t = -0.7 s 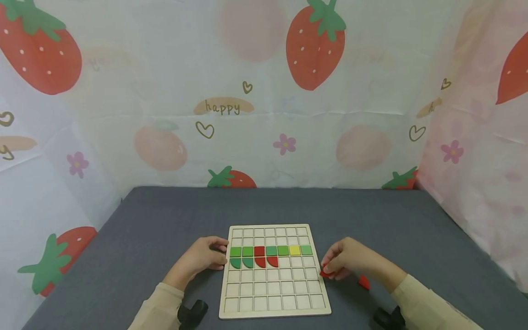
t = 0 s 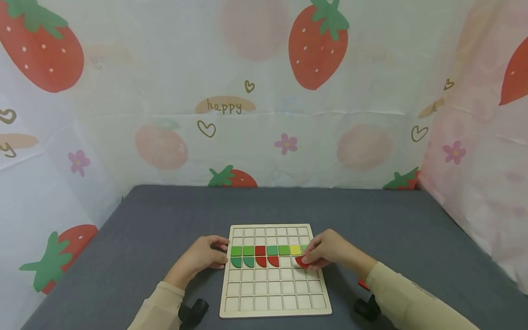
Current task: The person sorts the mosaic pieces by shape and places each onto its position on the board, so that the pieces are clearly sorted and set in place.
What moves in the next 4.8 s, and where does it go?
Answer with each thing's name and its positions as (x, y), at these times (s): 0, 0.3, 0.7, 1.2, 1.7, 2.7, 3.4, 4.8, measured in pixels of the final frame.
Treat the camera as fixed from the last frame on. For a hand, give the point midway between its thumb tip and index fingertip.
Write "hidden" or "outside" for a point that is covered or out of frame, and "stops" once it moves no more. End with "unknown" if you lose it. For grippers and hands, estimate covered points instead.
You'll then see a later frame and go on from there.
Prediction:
red quarter-circle mosaic piece: (302, 262) (294, 261) (287, 260) stops
right hand: (296, 253) (290, 252) (284, 251) (284, 251) (283, 252) (316, 249) (346, 261) (348, 270)

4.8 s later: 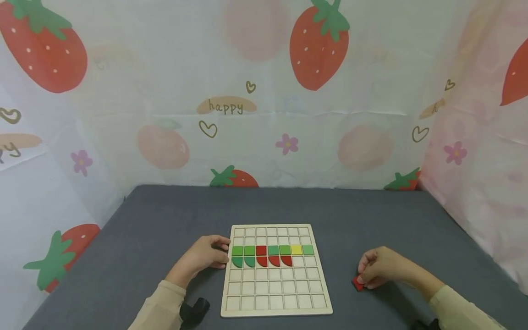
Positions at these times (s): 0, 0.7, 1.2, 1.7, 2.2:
red quarter-circle mosaic piece: (358, 283) (334, 269) (316, 263) (303, 259) (300, 260)
right hand: (348, 270) (322, 259) (308, 254) (296, 250) (294, 251)

